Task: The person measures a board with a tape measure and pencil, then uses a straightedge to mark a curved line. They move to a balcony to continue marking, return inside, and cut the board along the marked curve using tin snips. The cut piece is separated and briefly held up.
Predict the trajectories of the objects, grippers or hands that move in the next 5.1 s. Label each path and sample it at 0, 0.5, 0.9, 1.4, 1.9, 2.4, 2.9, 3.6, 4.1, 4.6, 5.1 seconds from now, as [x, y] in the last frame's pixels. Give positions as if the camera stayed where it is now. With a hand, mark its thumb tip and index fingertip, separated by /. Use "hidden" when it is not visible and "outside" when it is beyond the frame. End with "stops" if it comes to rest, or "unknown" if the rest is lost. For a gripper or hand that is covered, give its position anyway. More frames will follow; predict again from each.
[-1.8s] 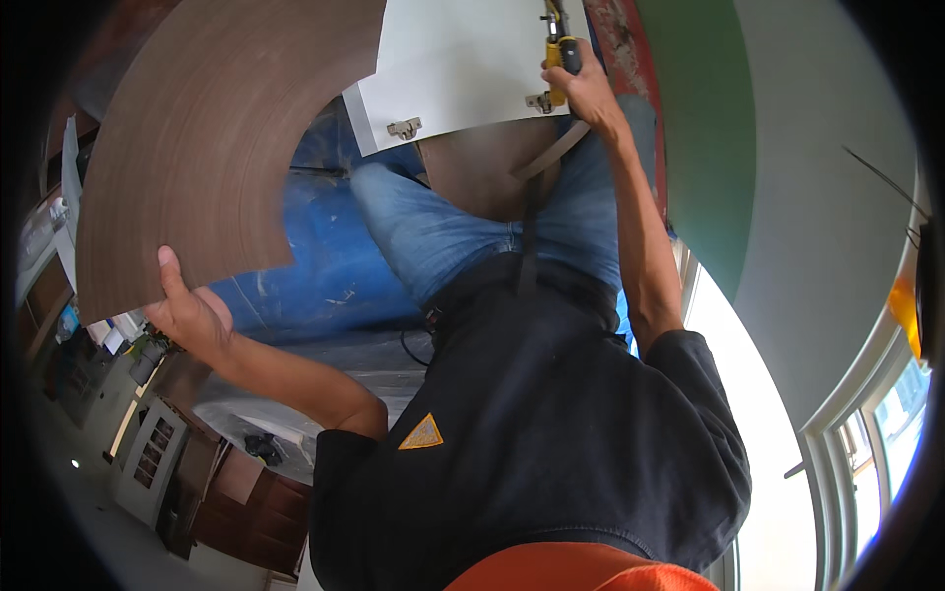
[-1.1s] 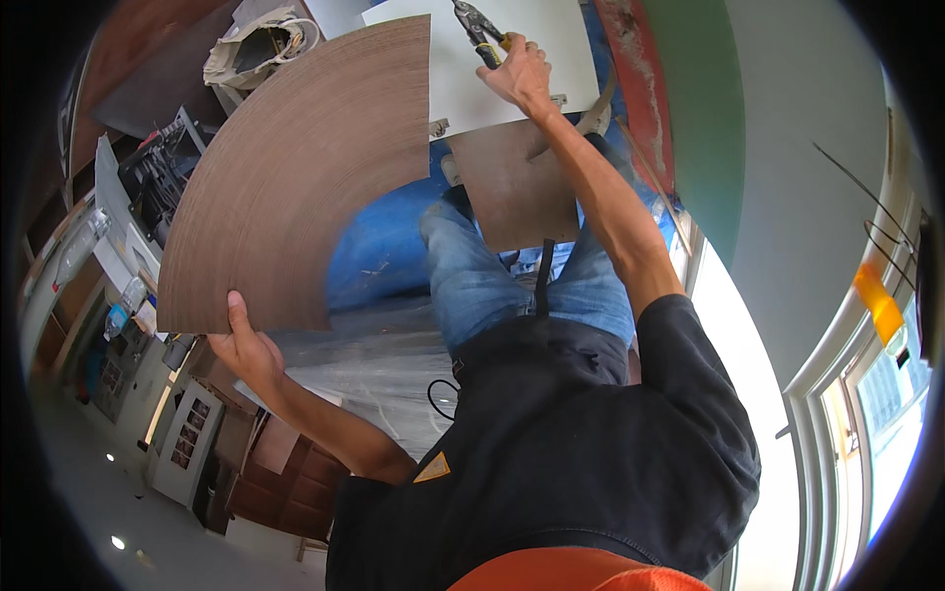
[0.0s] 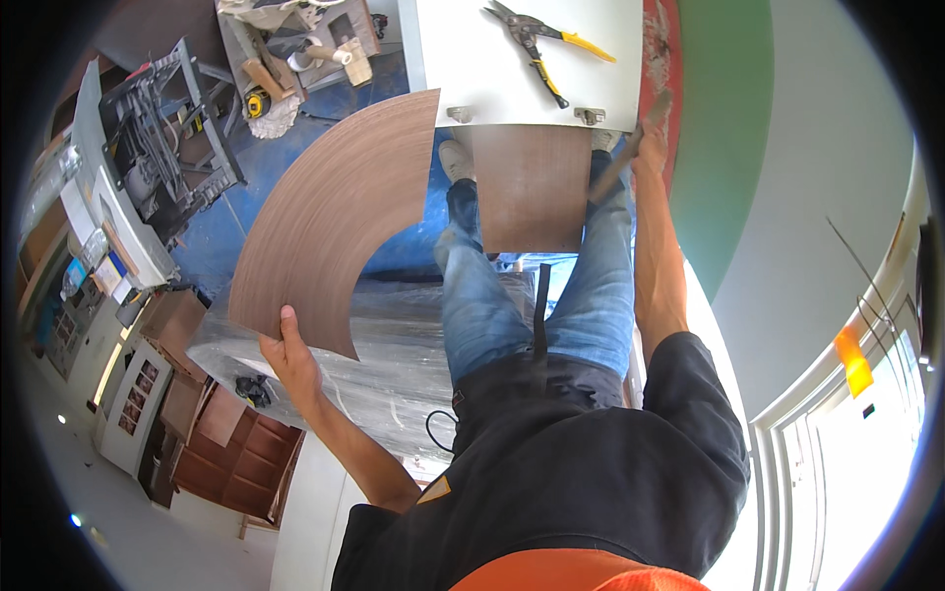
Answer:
brown wood-grain laminate sheet: [325, 207] [317, 221] [291, 216] [248, 242] [606, 396] [689, 439] [678, 403] [671, 374] [675, 423] [673, 420] [655, 410]
narrow laminate offcut strip: [628, 151] [546, 54] [498, 68] stops
white-framed frosted glass door: [727, 428] [727, 428] [727, 428] [727, 428] [727, 428] [727, 428] [724, 528] [724, 478] [730, 502] [723, 481] [718, 458]
left hand: [286, 310]/[275, 293] [284, 305]/[279, 289] [260, 287]/[257, 269] [213, 325]/[207, 293] [579, 452]/[626, 446] [676, 428]/[696, 428] [673, 402]/[695, 410] [682, 381]/[702, 383] [660, 417]/[687, 412] [645, 427]/[670, 419] [626, 420]/[654, 413]
right hand: [645, 119]/[640, 121] [550, 86]/[543, 88] [561, 117]/[576, 106] [506, 235]/[514, 219] [667, 352]/[627, 313] [712, 424]/[713, 424] [751, 419]/[756, 420] [771, 413]/[770, 409] [795, 397]/[796, 397] [765, 404]/[769, 407] [665, 349]/[663, 337]

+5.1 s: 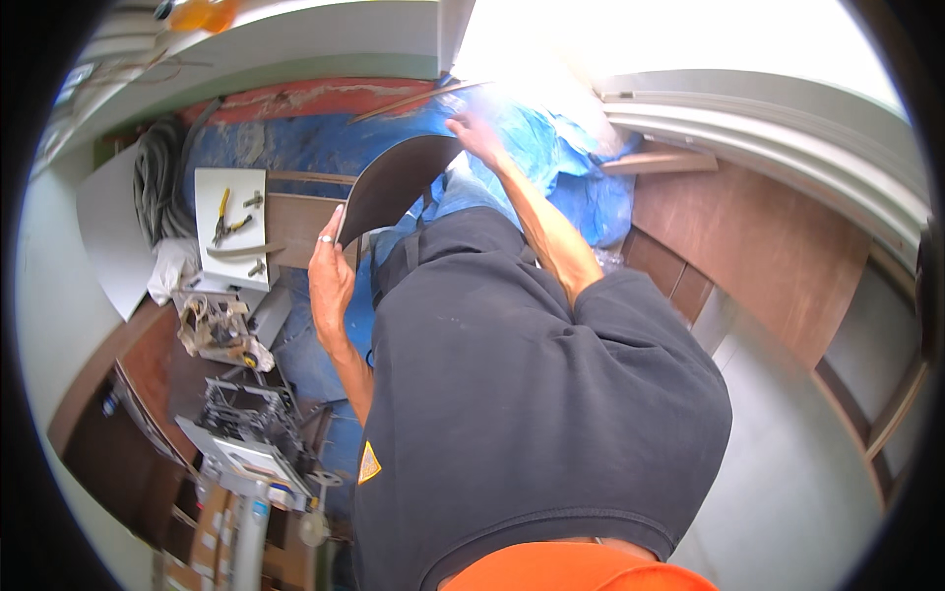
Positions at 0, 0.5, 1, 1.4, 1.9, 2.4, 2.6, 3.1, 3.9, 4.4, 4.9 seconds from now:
brown wood-grain laminate sheet: [396, 180] [317, 261] [295, 313] [272, 385] [306, 391] [341, 381] [336, 380] [288, 377] [298, 225] [461, 122] [512, 86]
yellow and black tape measure: [249, 361] [249, 361] [249, 361] [249, 361] [249, 361] [253, 354] [256, 367] [317, 345] [560, 79] outside outside
white-framed frosted glass door: [709, 37] [709, 37] [709, 37] [709, 37] [709, 37] [709, 37] [709, 37] [709, 37] [709, 37] [730, 27] [730, 15]
left hand: [333, 248]/[338, 207] [282, 311]/[282, 277] [283, 349]/[272, 331] [288, 428]/[280, 417] [330, 422]/[321, 415] [360, 417]/[359, 411] [353, 416]/[353, 412] [288, 418]/[285, 411] [208, 289]/[204, 267] [370, 123]/[404, 104] [441, 88]/[469, 73]
right hand: [447, 124]/[453, 120] [332, 237]/[325, 216] [274, 291]/[274, 270] [235, 300]/[239, 288] [269, 351]/[259, 347] [262, 352]/[259, 353] [264, 366]/[256, 363] [312, 341]/[314, 335] [548, 72]/[544, 67] outside outside

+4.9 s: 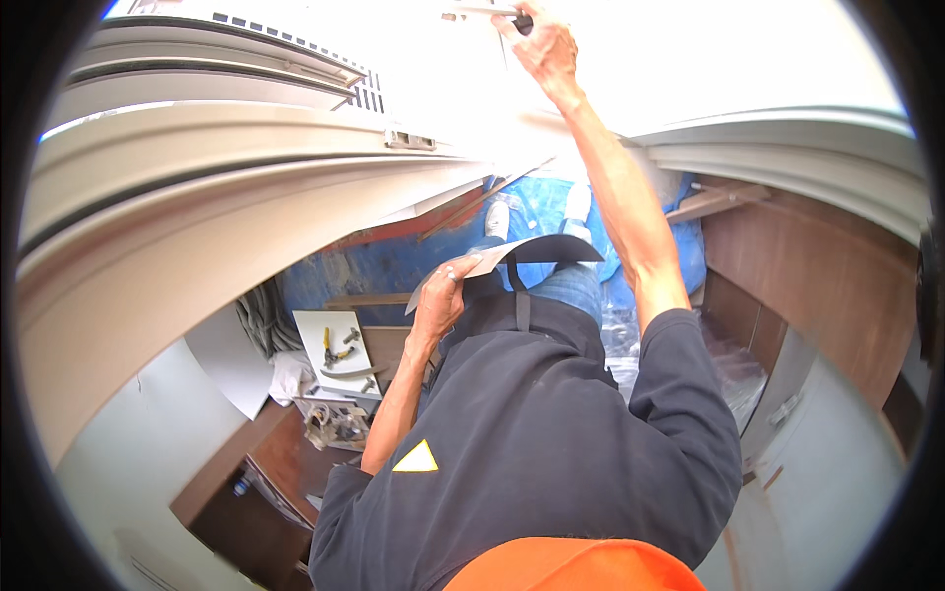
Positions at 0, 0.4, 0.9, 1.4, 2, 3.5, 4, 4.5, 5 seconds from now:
brown wood-grain laminate sheet: [517, 253] [558, 188] [554, 143] [539, 105] [559, 97] outside outside outside outside
yellow and black tape measure: [523, 22] [518, 12] outside outside outside outside outside outside outside
white-framed frosted glass door: [709, 59] [721, 2] outside outside hidden hidden hidden hidden hidden
left hand: [457, 276]/[474, 258] [507, 240]/[513, 220] [514, 184]/[514, 165] [509, 149]/[503, 131] [523, 130]/[514, 117] outside outside outside outside
right hand: [498, 21]/[511, 14] [488, 7]/[500, 3] outside outside outside outside outside outside outside

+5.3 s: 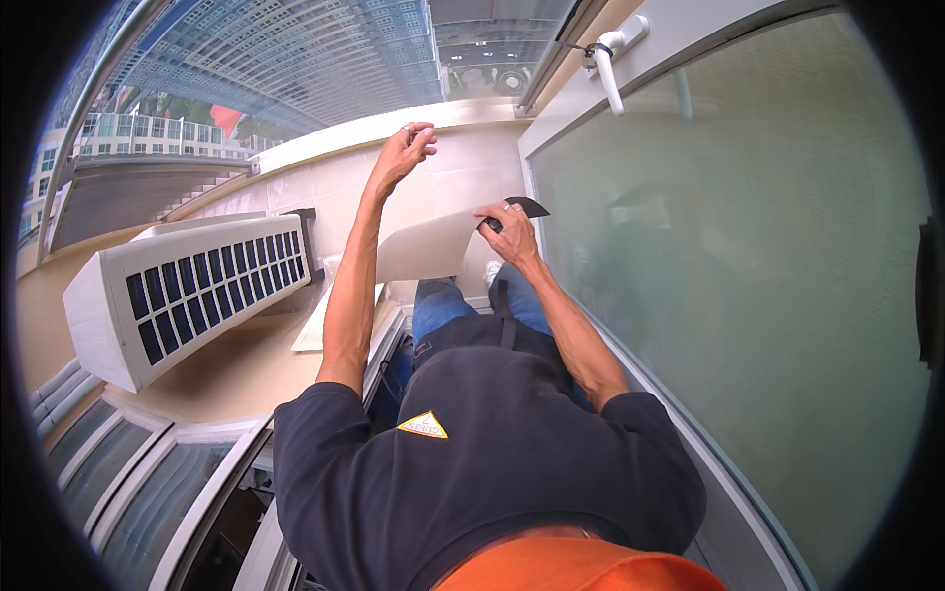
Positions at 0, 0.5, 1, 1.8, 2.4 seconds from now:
brown wood-grain laminate sheet: [443, 244] [428, 290] [444, 285] [419, 229] [425, 228]
yellow and black tape measure: [493, 225] [469, 242] [477, 220] [482, 205] [472, 242]
left hand: [429, 133]/[430, 132] [368, 313]/[377, 314] [385, 326]/[385, 328] [392, 272]/[381, 269] [441, 268]/[435, 262]
right hand: [480, 224]/[478, 214] [458, 253]/[447, 242] [480, 220]/[471, 213] [472, 213]/[474, 204] [461, 230]/[462, 232]

